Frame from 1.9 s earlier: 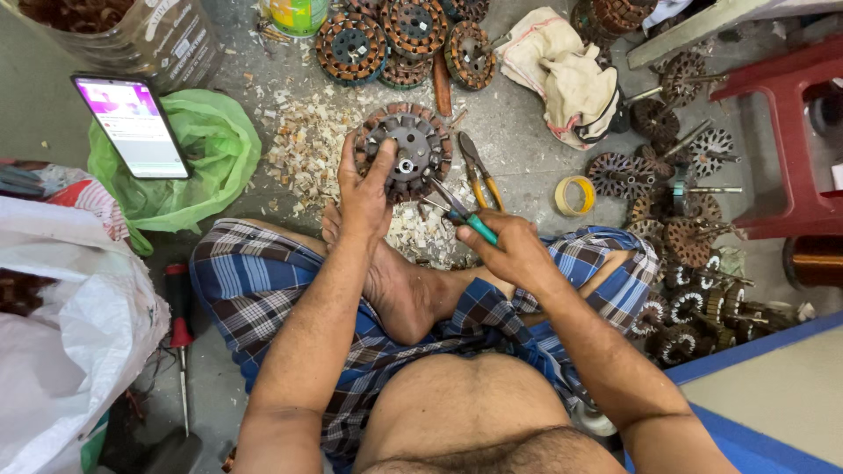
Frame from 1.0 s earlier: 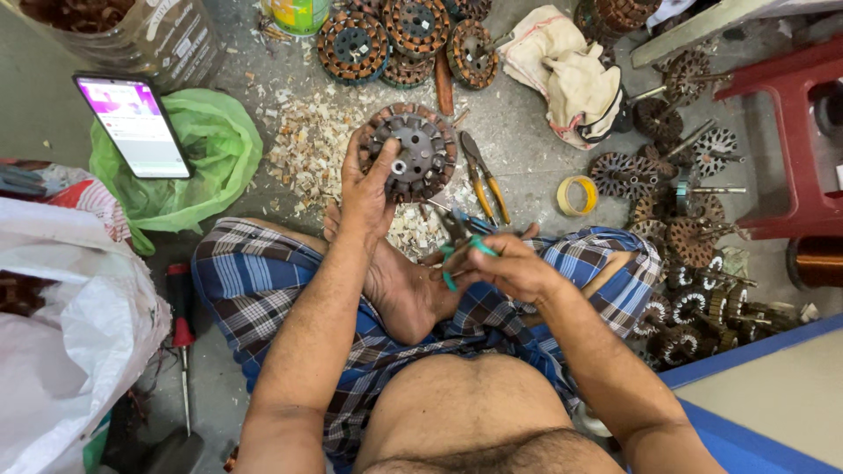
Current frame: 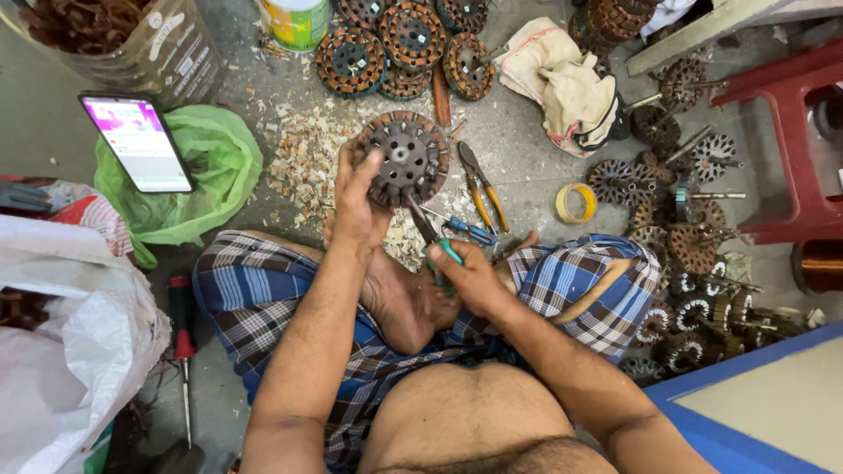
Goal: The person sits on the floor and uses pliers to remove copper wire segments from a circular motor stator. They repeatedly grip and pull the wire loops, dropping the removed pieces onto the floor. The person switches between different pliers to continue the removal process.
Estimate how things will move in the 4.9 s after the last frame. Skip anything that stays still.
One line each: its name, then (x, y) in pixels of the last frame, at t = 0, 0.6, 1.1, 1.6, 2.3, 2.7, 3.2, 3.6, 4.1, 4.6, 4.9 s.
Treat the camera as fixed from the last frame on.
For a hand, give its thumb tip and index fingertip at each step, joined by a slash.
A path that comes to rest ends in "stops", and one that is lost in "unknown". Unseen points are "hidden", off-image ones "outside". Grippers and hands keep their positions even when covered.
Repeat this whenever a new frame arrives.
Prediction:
teal-handled pliers: (431, 234) (461, 221) (461, 231) (442, 246) (430, 233) (459, 232) (459, 241) (464, 231) (437, 238) (430, 233) (423, 244)
left hand: (375, 158)/(371, 135) (371, 154)/(353, 133) (394, 162)/(379, 137) (385, 164)/(365, 138) (383, 168)/(376, 134) (372, 153)/(353, 138) (392, 167)/(365, 149) (388, 157)/(369, 131) (378, 161)/(356, 142) (377, 160)/(348, 147) (374, 161)/(353, 141)
right hand: (432, 246)/(432, 268) (461, 240)/(477, 248) (463, 241)/(466, 264) (464, 256)/(441, 269) (439, 240)/(430, 263) (456, 252)/(451, 255) (482, 234)/(484, 269) (487, 232)/(462, 243) (457, 239)/(434, 263) (427, 250)/(429, 265) (430, 264)/(421, 273)

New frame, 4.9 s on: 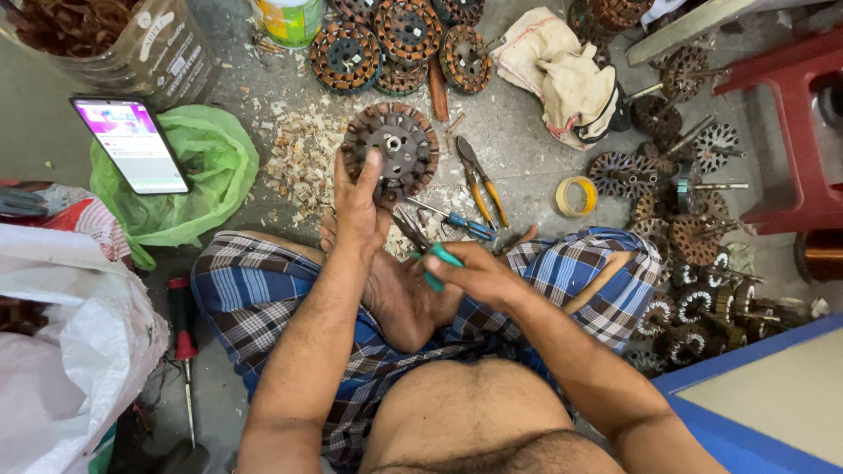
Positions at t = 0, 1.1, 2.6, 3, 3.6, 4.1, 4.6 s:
round motor stator with cut copper windings: (391, 151) (413, 165) (390, 152) (401, 165) (402, 158) (400, 156) (390, 153)
teal-handled pliers: (423, 244) (455, 232) (456, 234) (459, 225) (441, 243) (436, 237) (463, 222)
left hand: (373, 160)/(352, 140) (404, 166)/(389, 137) (373, 156)/(354, 134) (389, 162)/(372, 135) (384, 171)/(362, 141) (384, 159)/(348, 150) (371, 152)/(356, 130)
right hand: (431, 264)/(421, 273) (478, 230)/(476, 259) (455, 255)/(449, 258) (458, 246)/(476, 253) (466, 249)/(440, 272) (433, 250)/(433, 268) (461, 243)/(463, 241)

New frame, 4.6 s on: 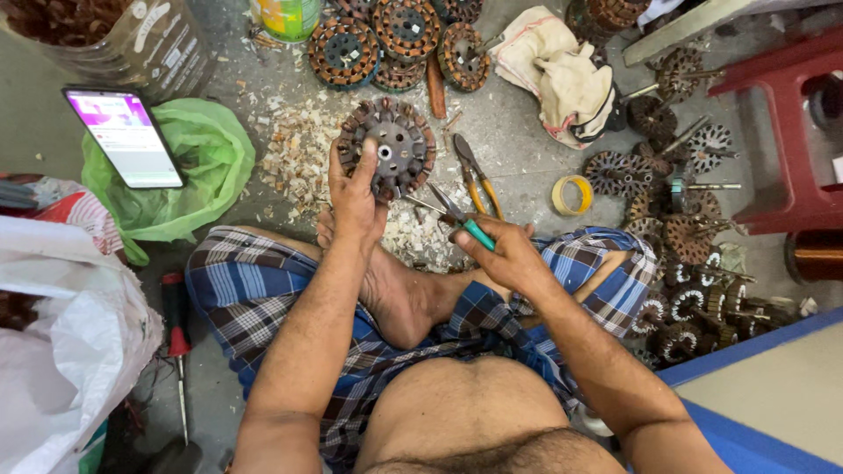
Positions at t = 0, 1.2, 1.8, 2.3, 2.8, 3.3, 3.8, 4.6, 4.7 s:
round motor stator with cut copper windings: (387, 147) (412, 162) (399, 152) (398, 152) (398, 153) (390, 149) (412, 164) (398, 153) (397, 152)
teal-handled pliers: (461, 217) (453, 229) (445, 235) (437, 234) (430, 233) (460, 223) (457, 249) (432, 241) (434, 234)
left hand: (368, 147)/(353, 125) (403, 164)/(386, 134) (381, 160)/(363, 130) (381, 164)/(362, 134) (383, 158)/(352, 136) (372, 151)/(354, 129) (392, 161)/(375, 134) (381, 158)/(354, 131) (379, 159)/(355, 129)
right hand: (458, 238)/(460, 236) (469, 233)/(458, 262) (461, 248)/(439, 262) (462, 240)/(442, 263) (426, 250)/(435, 270) (458, 245)/(455, 247) (479, 240)/(482, 274) (455, 251)/(433, 272) (457, 240)/(434, 264)

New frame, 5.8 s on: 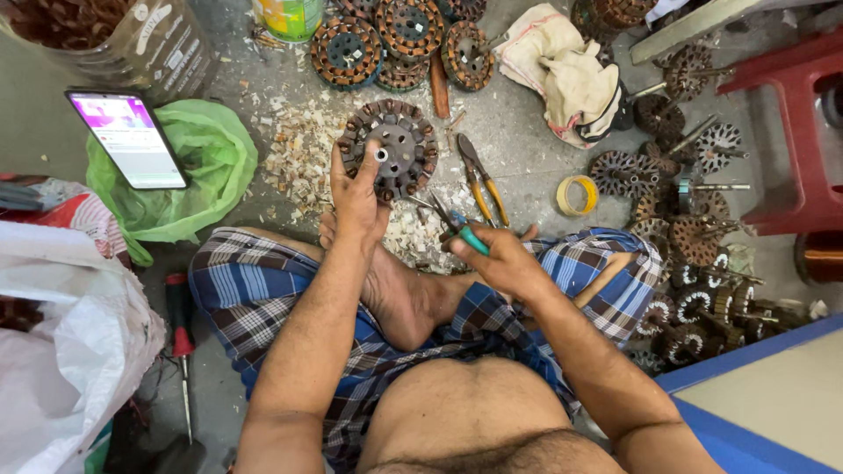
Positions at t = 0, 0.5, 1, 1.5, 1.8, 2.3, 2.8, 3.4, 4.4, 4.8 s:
round motor stator with cut copper windings: (389, 149) (394, 150) (409, 166) (400, 154) (398, 154) (390, 145) (397, 151) (411, 163) (420, 170) (434, 175)
teal-handled pliers: (457, 226) (462, 223) (453, 242) (438, 234) (434, 228) (437, 237) (435, 229) (486, 199) (496, 219) (501, 223)
left hand: (370, 147)/(351, 126) (378, 150)/(360, 129) (395, 157)/(384, 131) (384, 154)/(371, 128) (382, 149)/(353, 131) (373, 149)/(357, 125) (381, 165)/(357, 133) (361, 167)/(399, 143) (455, 217)/(391, 135) (462, 219)/(391, 127)
right hand: (454, 248)/(458, 256) (459, 244)/(469, 244) (472, 241)/(457, 268) (460, 243)/(436, 262) (433, 247)/(442, 265) (449, 244)/(427, 259) (442, 240)/(442, 261) (490, 222)/(502, 210) (499, 245)/(511, 230) (501, 246)/(513, 232)

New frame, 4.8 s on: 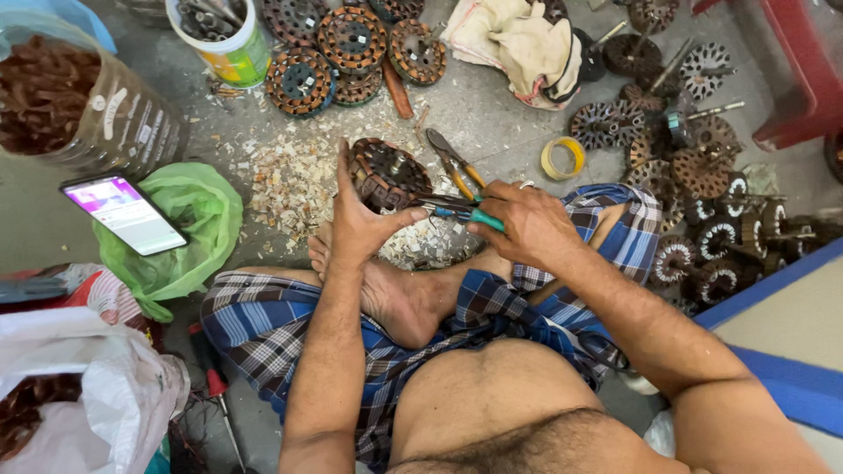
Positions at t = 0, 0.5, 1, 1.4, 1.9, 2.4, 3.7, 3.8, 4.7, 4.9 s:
teal-handled pliers: (468, 208) (461, 215) (450, 211) (485, 197) (520, 143) (466, 196) (496, 132) (498, 124) (466, 198) (458, 211)
bent copper wire segment: hidden hidden hidden (449, 163) (472, 90) stops
left hand: (425, 213)/(341, 141) (430, 201)/(353, 135) (431, 206)/(365, 145) (434, 222)/(391, 157) (422, 205)/(350, 137) (424, 207)/(350, 140) (403, 198)/(354, 144) (410, 203)/(351, 143) (419, 208)/(364, 153) (419, 208)/(363, 155)
right hand: (471, 231)/(483, 214) (459, 235)/(474, 223) (444, 230)/(465, 228) (486, 198)/(485, 208) (526, 166)/(533, 155) (479, 221)/(484, 204) (497, 151)/(508, 149) (507, 150)/(516, 138) (484, 223)/(485, 206) (461, 234)/(471, 228)

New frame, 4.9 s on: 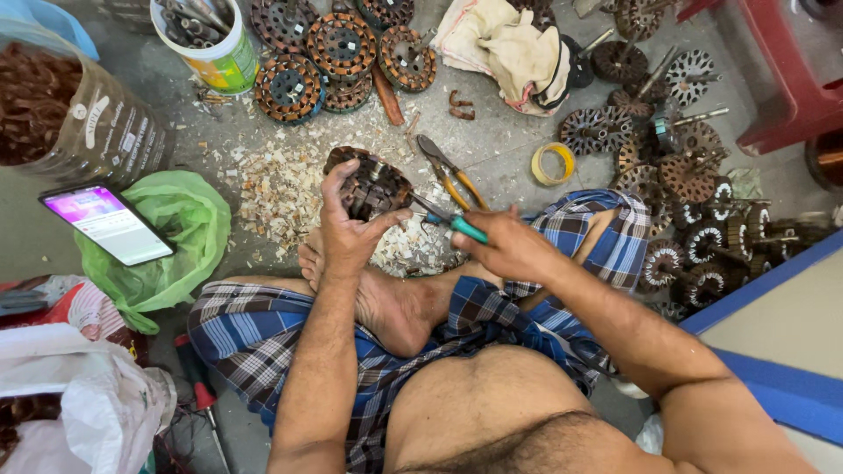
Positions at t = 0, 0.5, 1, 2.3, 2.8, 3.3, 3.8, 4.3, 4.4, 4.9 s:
round motor stator with cut copper windings: (370, 184) (378, 189) (372, 187) (373, 187) (382, 187) (395, 195) (380, 189) (376, 190) (376, 192) (392, 193)
teal-handled pliers: (449, 219) (444, 221) (491, 157) (446, 216) (452, 221) (495, 143) (477, 190) (452, 224) (451, 223) (470, 212)
bent copper wire segment: hidden hidden (478, 119) (459, 126) stops
bent copper wire segment: hidden hidden hidden hidden (420, 195) (471, 116) (435, 99) stops
left hand: (411, 216)/(354, 165) (417, 221)/(345, 156) (385, 203)/(328, 154) (415, 219)/(349, 160) (422, 217)/(365, 164) (431, 231)/(376, 162) (415, 218)/(355, 162) (416, 218)/(356, 168) (418, 219)/(354, 168) (406, 211)/(364, 157)
right hand: (452, 242)/(462, 235) (451, 241)/(468, 255) (484, 170)/(476, 185) (449, 241)/(459, 231) (452, 239)/(466, 243) (498, 161)/(503, 161) (491, 213)/(491, 199) (455, 247)/(459, 249) (451, 244)/(460, 235) (479, 204)/(483, 230)

